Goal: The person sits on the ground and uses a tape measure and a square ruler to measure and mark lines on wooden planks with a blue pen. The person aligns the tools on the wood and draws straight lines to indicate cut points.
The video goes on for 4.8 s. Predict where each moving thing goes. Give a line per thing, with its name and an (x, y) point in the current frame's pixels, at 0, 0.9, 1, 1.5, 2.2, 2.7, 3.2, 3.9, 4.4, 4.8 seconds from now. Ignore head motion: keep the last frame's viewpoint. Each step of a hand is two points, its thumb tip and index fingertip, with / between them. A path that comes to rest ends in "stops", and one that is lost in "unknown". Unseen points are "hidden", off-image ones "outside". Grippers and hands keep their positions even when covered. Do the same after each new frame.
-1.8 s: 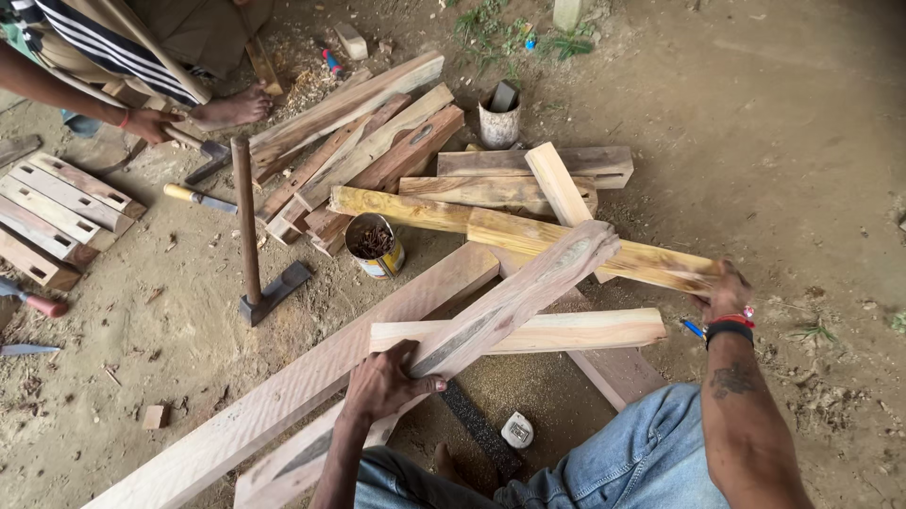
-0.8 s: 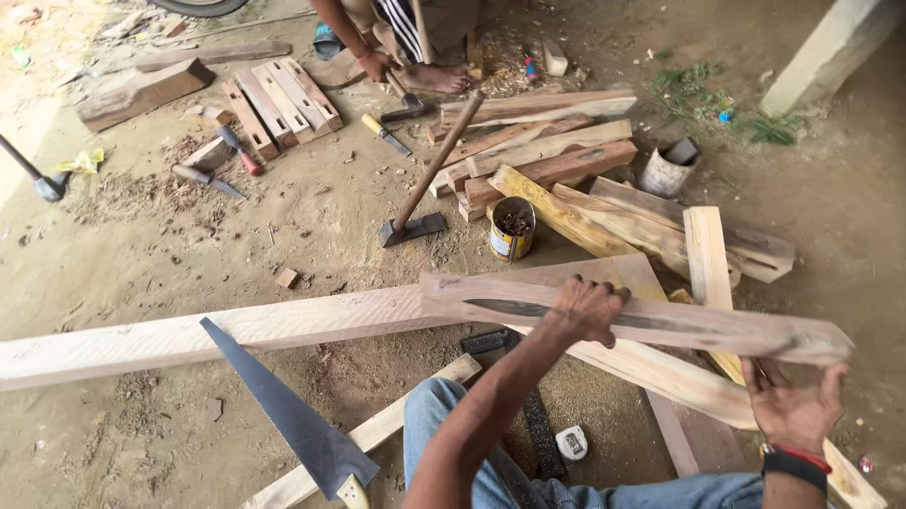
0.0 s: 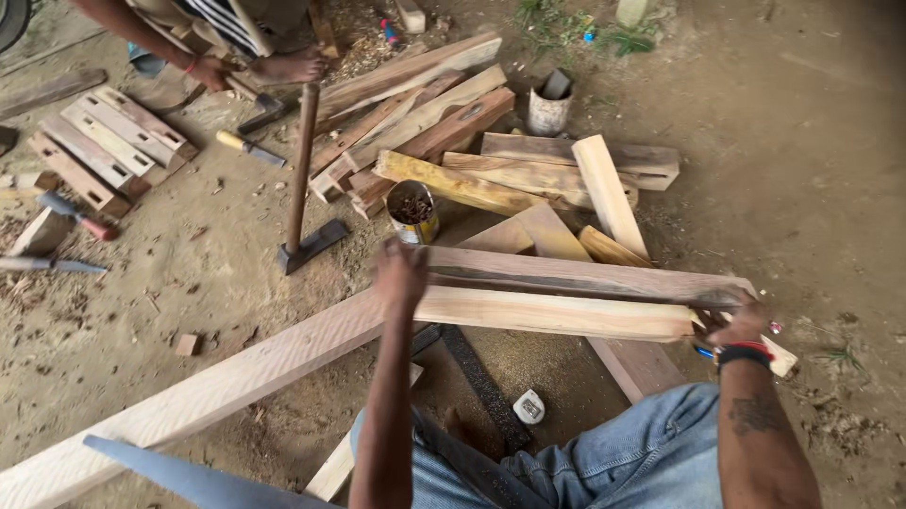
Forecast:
long pinkish plank with dark streak: (580, 277) (582, 271) (578, 268) (559, 266) (586, 265) (582, 267) (553, 267) (582, 263) stops
pale cream plank: (555, 314) (531, 296) (529, 294) (518, 290) (531, 292) (532, 294) (511, 295) (540, 294) stops
left hand: (426, 252)/(403, 244) (383, 271)/(373, 260) (386, 269)/(374, 258) (373, 268)/(373, 270) (377, 274)/(387, 277) (392, 282)/(382, 273) (377, 282)/(370, 269) (390, 289)/(386, 278) (400, 289)/(386, 276) (402, 296)/(377, 283)
right hand: (744, 294)/(730, 293) (687, 265)/(661, 263) (688, 265)/(666, 265) (666, 270)/(653, 275) (663, 266)/(657, 268) (661, 266)/(655, 263) (670, 270)/(657, 271) (664, 260)/(661, 259) (661, 258)/(669, 268) (673, 261)/(671, 271)

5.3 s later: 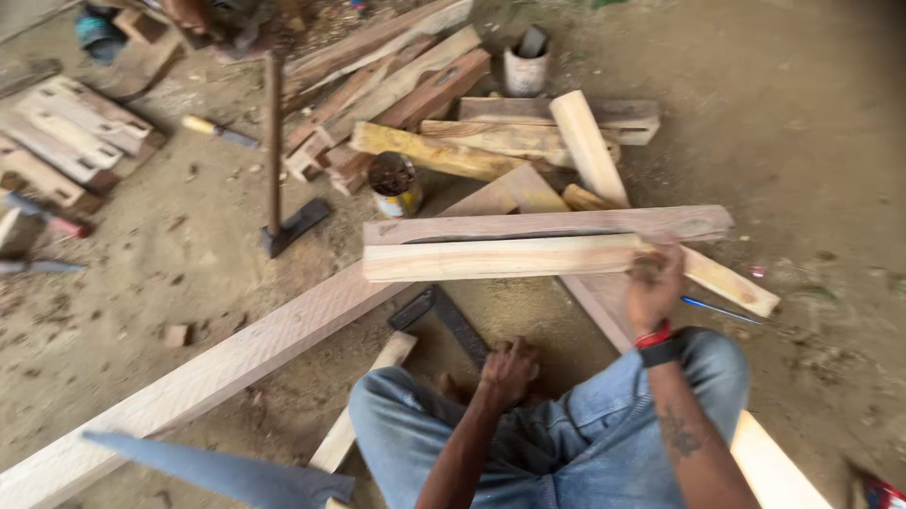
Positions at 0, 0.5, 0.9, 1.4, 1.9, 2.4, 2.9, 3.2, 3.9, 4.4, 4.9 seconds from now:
pale cream plank: (504, 259) (485, 255) (485, 255) (485, 255) (485, 255) (485, 255) (487, 251) (493, 254) (494, 273) (500, 257) (496, 257)
blue pen: (719, 311) (719, 311) (719, 311) (672, 292) (503, 323) (357, 365) (353, 299) (348, 303) (336, 324) (318, 336) (340, 313)
white and blue tape measure: (501, 346) (499, 331) (509, 349) (509, 349) (503, 346) (497, 343) (633, 257) (638, 263) (642, 268) (656, 265) (637, 253)
left hand: (524, 370)/(533, 349) (498, 332)/(490, 311) (459, 336)/(454, 322) (453, 350)/(444, 332) (526, 353)/(527, 354) (392, 334)/(403, 322) (353, 271)/(342, 269) (356, 271)/(346, 270) (360, 299)/(350, 294) (344, 297)/(342, 292) (357, 275)/(343, 275)
right hand: (631, 255)/(662, 232) (597, 292)/(596, 273) (686, 293)/(692, 279) (667, 296)/(680, 282) (523, 305)/(521, 273) (494, 352)/(491, 331) (618, 240)/(625, 229) (626, 247)/(627, 240) (628, 261)/(630, 253) (647, 262)/(649, 244) (627, 248)/(632, 224)

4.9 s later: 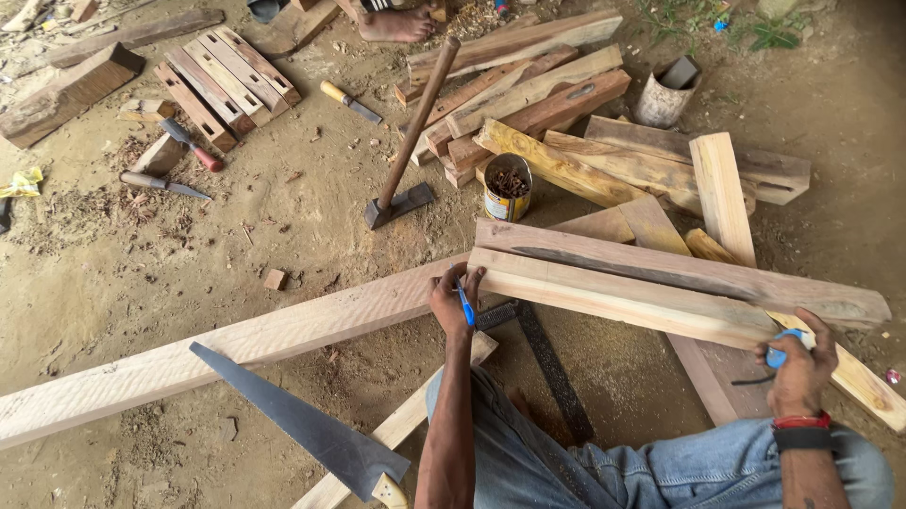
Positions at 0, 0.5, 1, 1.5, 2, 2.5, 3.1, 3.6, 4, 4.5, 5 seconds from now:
pale cream plank: (623, 298) (634, 300) (617, 288) (616, 289) (604, 282) (610, 284) (614, 288) (616, 287) (623, 284) stops
blue pen: (464, 303) (477, 279) (472, 278) (470, 277) (470, 273) (473, 274) (470, 276) (468, 289) (517, 374) (453, 301) (446, 267)
white and blue tape measure: (786, 348) (789, 352) (754, 352) (752, 356) (751, 347) (752, 351) (752, 353) (784, 346) (617, 369) (616, 317) (682, 295)
left hand: (480, 269)/(465, 264) (489, 254)/(473, 256) (495, 255)/(465, 238) (483, 246)/(468, 238) (480, 241)/(468, 236) (480, 240)/(471, 234) (487, 251)/(466, 241) (471, 257)/(460, 249) (547, 349)/(549, 350) (473, 292)/(485, 282) (469, 249)/(468, 246)
right hand: (779, 339)/(794, 317) (794, 338)/(801, 312) (757, 327)/(756, 324) (757, 334)/(760, 324) (758, 326)/(753, 326) (754, 330)/(754, 326) (756, 326)/(752, 327) (781, 331)/(788, 326) (601, 378)/(611, 335) (593, 329)/(599, 294) (680, 318)/(648, 292)

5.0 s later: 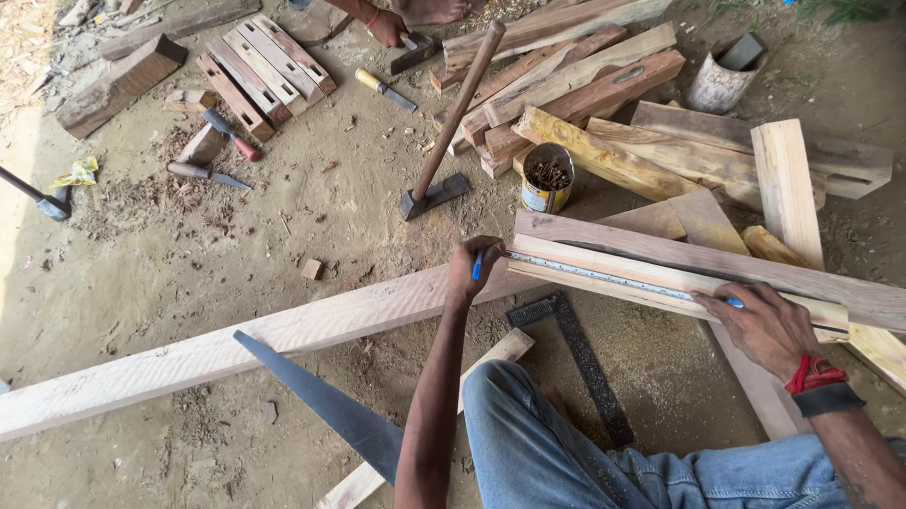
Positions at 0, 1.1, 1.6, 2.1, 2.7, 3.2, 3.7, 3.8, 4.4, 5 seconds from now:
blue pen: (477, 266) (465, 249) (490, 220) (497, 222) (498, 222) (508, 226) (519, 226) (521, 227) (522, 227) (496, 219)
white and blue tape measure: (736, 301) (736, 297) (739, 296) (738, 298) (739, 299) (740, 302) (739, 300) (739, 300) (740, 297) (884, 334)
left hand: (500, 247)/(500, 243) (496, 232)/(501, 226) (515, 247)/(518, 238) (517, 250)/(517, 242) (519, 250)/(519, 244) (533, 244)/(539, 239) (546, 255)/(549, 248) (548, 255)/(550, 248) (548, 255)/(550, 248) (539, 242)/(544, 236)
right hand: (733, 325)/(696, 296) (739, 316)/(700, 293) (741, 321)/(704, 296) (738, 321)/(703, 298) (737, 323)/(704, 299) (737, 323)/(703, 297) (735, 322)/(702, 295) (736, 321)/(703, 295) (737, 321)/(703, 294) (846, 337)/(847, 318)

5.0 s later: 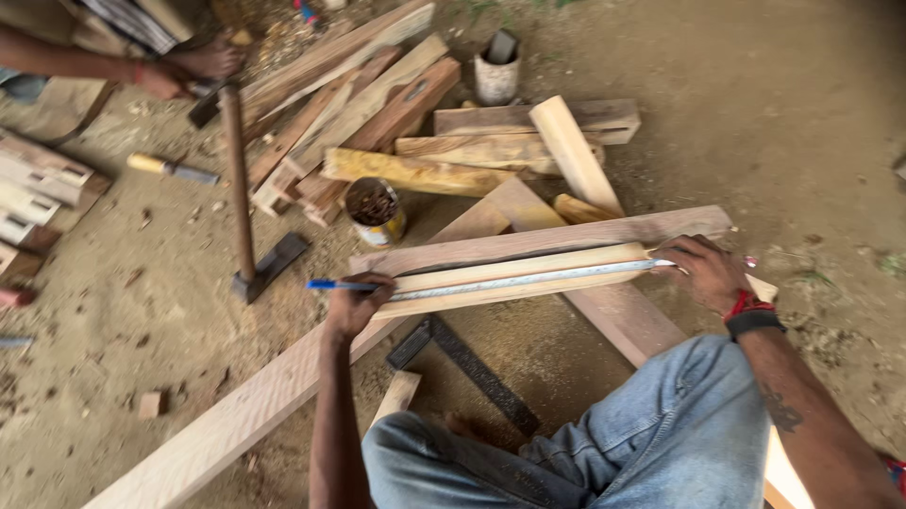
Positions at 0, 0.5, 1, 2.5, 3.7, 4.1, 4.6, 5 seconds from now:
blue pen: (340, 286) (472, 252) (595, 250) (558, 248) (529, 257) (531, 258) (523, 251) (500, 259)
left hand: (391, 290)/(393, 283) (521, 253)/(524, 247) (627, 260)/(627, 256) (594, 257)/(598, 253) (546, 248)/(558, 259) (564, 272)/(563, 266) (561, 259)/(562, 254) (541, 273)/(542, 268)

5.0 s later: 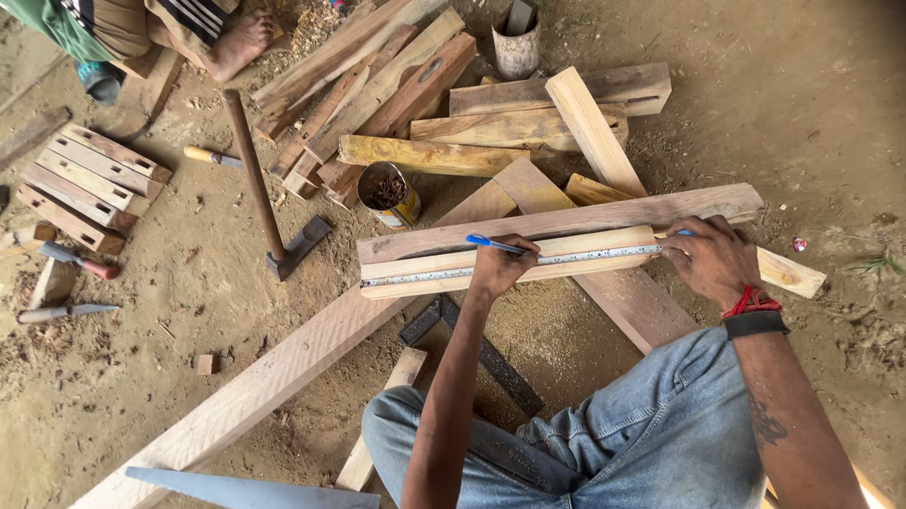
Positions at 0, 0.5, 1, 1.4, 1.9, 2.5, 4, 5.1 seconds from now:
blue pen: (495, 245) (505, 245) (507, 244) (505, 245) (507, 244) (418, 373) outside hidden
white and blue tape measure: (684, 233) (683, 233) (682, 230) (683, 229) (685, 229) (684, 242) (538, 394) (579, 392)
left hand: (537, 260)/(539, 255) (535, 248)/(543, 253) (543, 256)/(543, 252) (545, 255)/(544, 251) (545, 254)/(544, 251) (447, 337)/(449, 331) (359, 503)/(369, 482) unknown
right hand: (675, 260)/(668, 249) (675, 258)/(669, 250) (671, 256)/(671, 246) (674, 257)/(671, 246) (674, 256)/(671, 246) (671, 255)/(670, 246) (562, 371)/(557, 351) unknown

